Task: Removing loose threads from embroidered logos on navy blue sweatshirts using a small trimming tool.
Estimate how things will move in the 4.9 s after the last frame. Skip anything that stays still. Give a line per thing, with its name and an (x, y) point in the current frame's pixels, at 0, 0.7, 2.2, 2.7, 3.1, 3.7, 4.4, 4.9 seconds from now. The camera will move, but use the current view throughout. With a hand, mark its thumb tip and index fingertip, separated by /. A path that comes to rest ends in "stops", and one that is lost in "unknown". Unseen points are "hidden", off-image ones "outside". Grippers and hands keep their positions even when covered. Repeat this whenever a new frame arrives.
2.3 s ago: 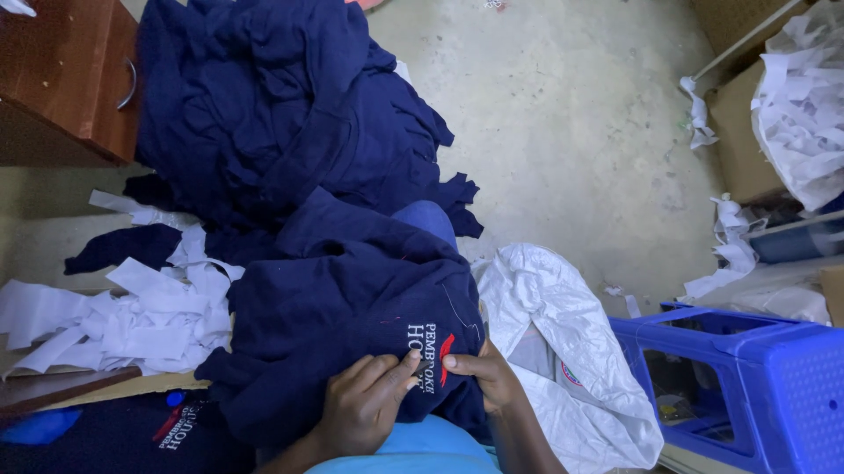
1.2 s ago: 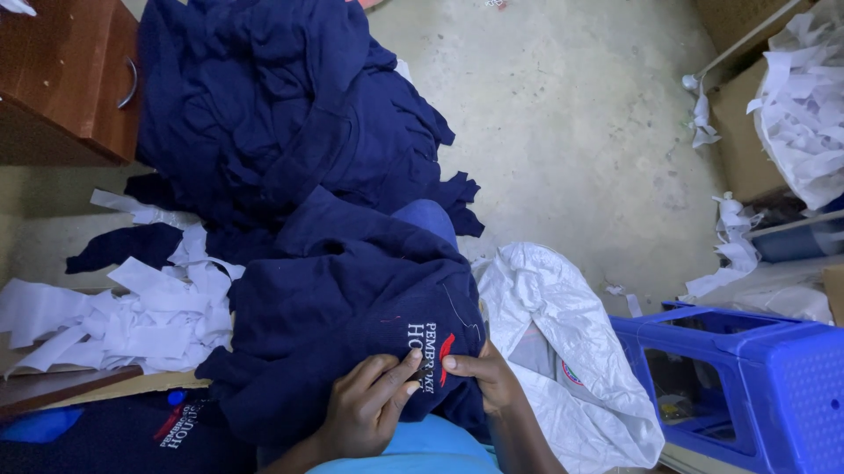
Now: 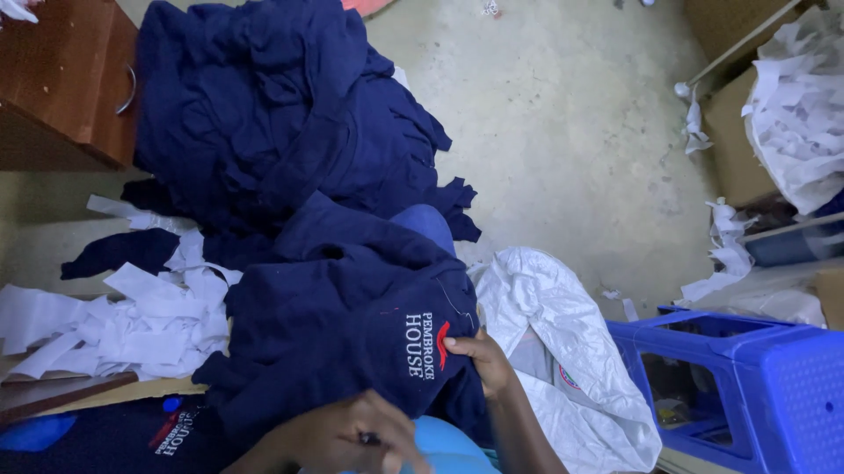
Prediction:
navy sweatshirt with embroidered logo: (343, 323) (348, 330) (358, 147) (275, 106) stops
navy sweatshirt with embroidered logo: hidden hidden (328, 313) (379, 306) (371, 306) (360, 314) (357, 317) (356, 321)
small purple thread snips: (373, 438) (336, 316) (419, 277) (346, 314) (375, 379) (396, 326) (407, 337) (405, 337)
left hand: (398, 467)/outside (357, 323)/(358, 284) (439, 282)/(444, 288) (366, 331)/(378, 317) (403, 383)/(412, 383) (399, 339)/(398, 297) (407, 350)/(407, 323) (401, 345)/(410, 328)
right hand: (450, 347)/(436, 314) (450, 356)/(440, 321) (450, 190)/(478, 165) (485, 237)/(481, 216) (461, 330)/(473, 302) (464, 301)/(443, 291) (460, 323)/(441, 300) (460, 324)/(444, 308)

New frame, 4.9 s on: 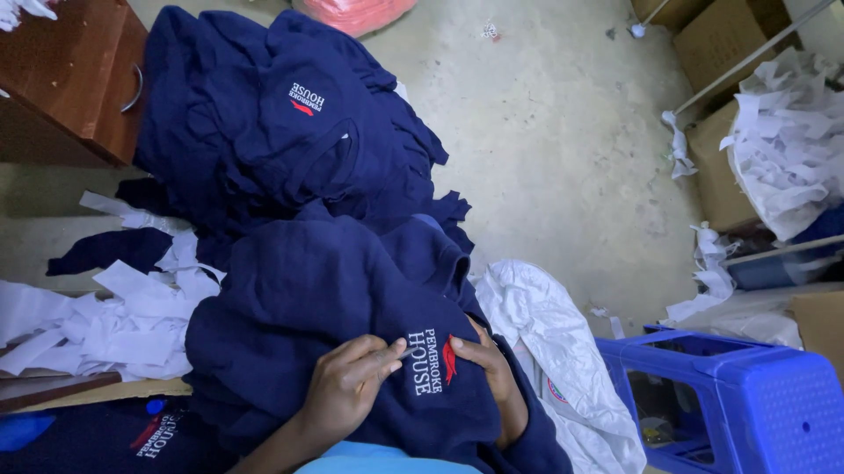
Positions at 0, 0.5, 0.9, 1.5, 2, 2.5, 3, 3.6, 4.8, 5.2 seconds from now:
small purple thread snips: (400, 354) (401, 353) (410, 380) (401, 372) (402, 371) (402, 366) (405, 369) (408, 380) (407, 380) (403, 375)
left hand: (395, 362)/(405, 345) (393, 363)/(405, 344) (409, 386)/(416, 358) (402, 382)/(405, 354) (402, 380)/(406, 353) (398, 375)/(406, 353) (402, 381)/(408, 355) (405, 390)/(412, 365) (403, 386)/(413, 362) (400, 377)/(414, 366)
right hand: (455, 343)/(439, 326) (455, 348)/(437, 334) (463, 330)/(443, 311) (464, 326)/(443, 311) (464, 329)/(447, 311) (461, 332)/(443, 329) (464, 332)/(444, 319) (464, 329)/(446, 330) stops

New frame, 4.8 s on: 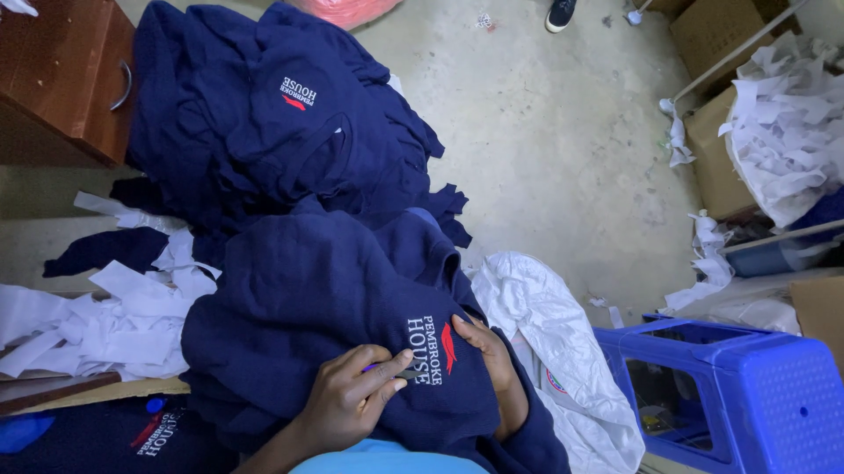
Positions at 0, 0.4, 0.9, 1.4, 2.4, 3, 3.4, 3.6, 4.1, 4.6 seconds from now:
small purple thread snips: (404, 374) (400, 369) (401, 368) (407, 386) (406, 379) (388, 377) (429, 432) (411, 411) (405, 388) (404, 386)
left hand: (399, 380)/(409, 356) (397, 372)/(410, 360) (398, 375)/(408, 357) (401, 394)/(411, 367) (402, 387)/(411, 366) (397, 384)/(400, 354) (434, 445)/(448, 407) (415, 422)/(426, 385) (404, 402)/(398, 376) (405, 404)/(396, 375)
right hand: (458, 322)/(438, 319) (457, 327)/(442, 323) (456, 330)/(441, 319) (460, 328)/(446, 317) (459, 325)/(446, 333) (462, 381)/(432, 338) (445, 350)/(428, 314) (439, 339)/(427, 309) (439, 334)/(426, 308) (439, 336)/(425, 316)

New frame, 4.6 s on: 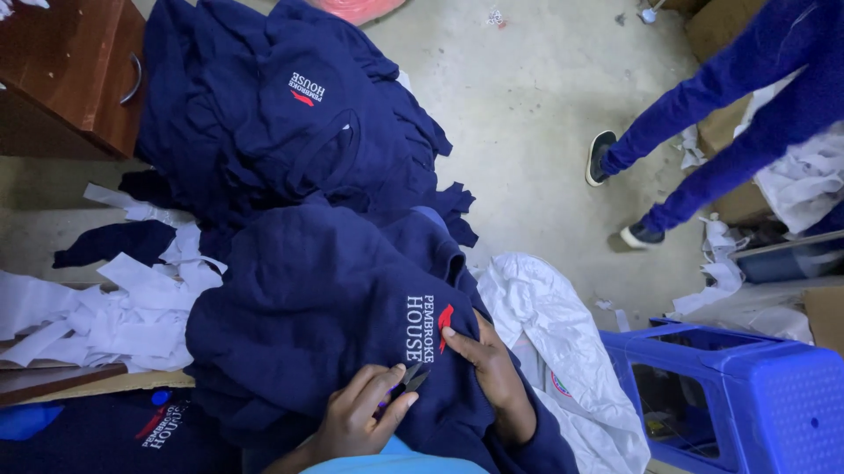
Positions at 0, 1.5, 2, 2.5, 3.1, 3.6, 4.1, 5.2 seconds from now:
small purple thread snips: (410, 382) (404, 380) (389, 377) (400, 377) (401, 373) (414, 380) (407, 379) (403, 373)
left hand: (411, 399)/(403, 370) (404, 395)/(396, 369) (393, 395)/(391, 368) (398, 391)/(395, 370) (399, 388)/(396, 366) (406, 391)/(411, 359) (402, 386)/(410, 357) (396, 382)/(400, 354)
right hand: (446, 332)/(432, 312) (448, 337)/(432, 314) (449, 341)/(436, 313) (449, 343)/(430, 315) (451, 341)/(439, 313) (443, 354)/(442, 308) (446, 348)/(441, 312) (441, 356)/(443, 309)

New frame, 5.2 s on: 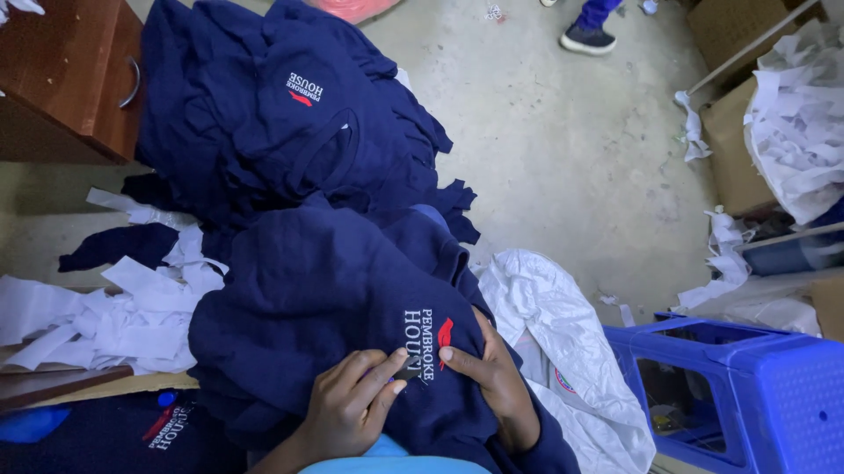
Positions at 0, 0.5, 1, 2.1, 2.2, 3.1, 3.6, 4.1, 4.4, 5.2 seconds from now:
small purple thread snips: (405, 373) (408, 371) (408, 371) (409, 368) (408, 368) (412, 365) (413, 364) (410, 363) (407, 362) (410, 355)
left hand: (398, 382)/(402, 354) (400, 380)/(405, 354) (402, 383)/(405, 356) (399, 375)/(406, 355) (399, 375)/(405, 354) (408, 377)/(410, 350) (408, 375)/(411, 352) (400, 373)/(406, 349) (404, 372)/(406, 344) (402, 365)/(409, 344)
right hand: (442, 356)/(445, 308) (444, 354)/(444, 309) (444, 354)/(442, 310) (446, 356)/(449, 309) (445, 357)/(449, 309) (443, 360)/(443, 314) (441, 364)/(434, 319) (437, 367)/(434, 319) stops

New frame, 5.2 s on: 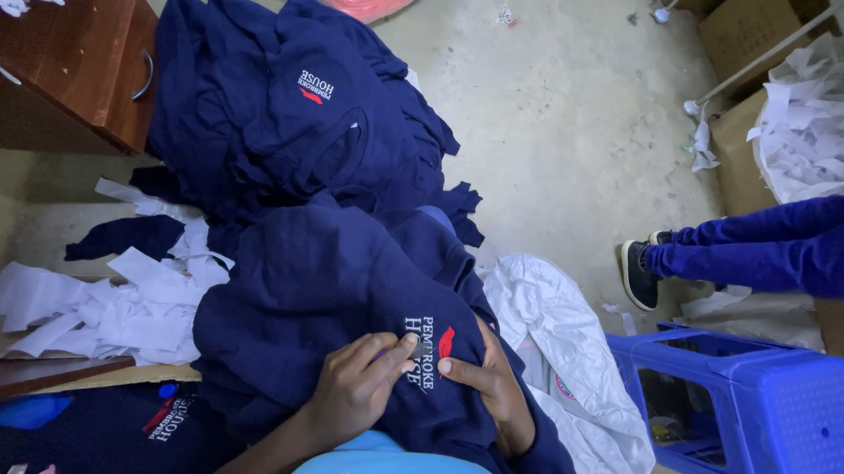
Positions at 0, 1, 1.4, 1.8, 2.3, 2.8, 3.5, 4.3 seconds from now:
left hand: (406, 362)/(413, 342) (412, 360)/(415, 334) (412, 360)/(417, 334) (410, 357)/(416, 334) (410, 355)/(414, 333) (406, 352)/(414, 334) (408, 354)/(413, 332) (420, 407)/(444, 421)
right hand: (441, 371)/(441, 314) (451, 374)/(453, 316) (449, 374)/(451, 316) (445, 374)/(447, 316) (446, 375)/(445, 318) (444, 375)/(445, 316) (447, 374)/(445, 317) (465, 356)/(444, 320)

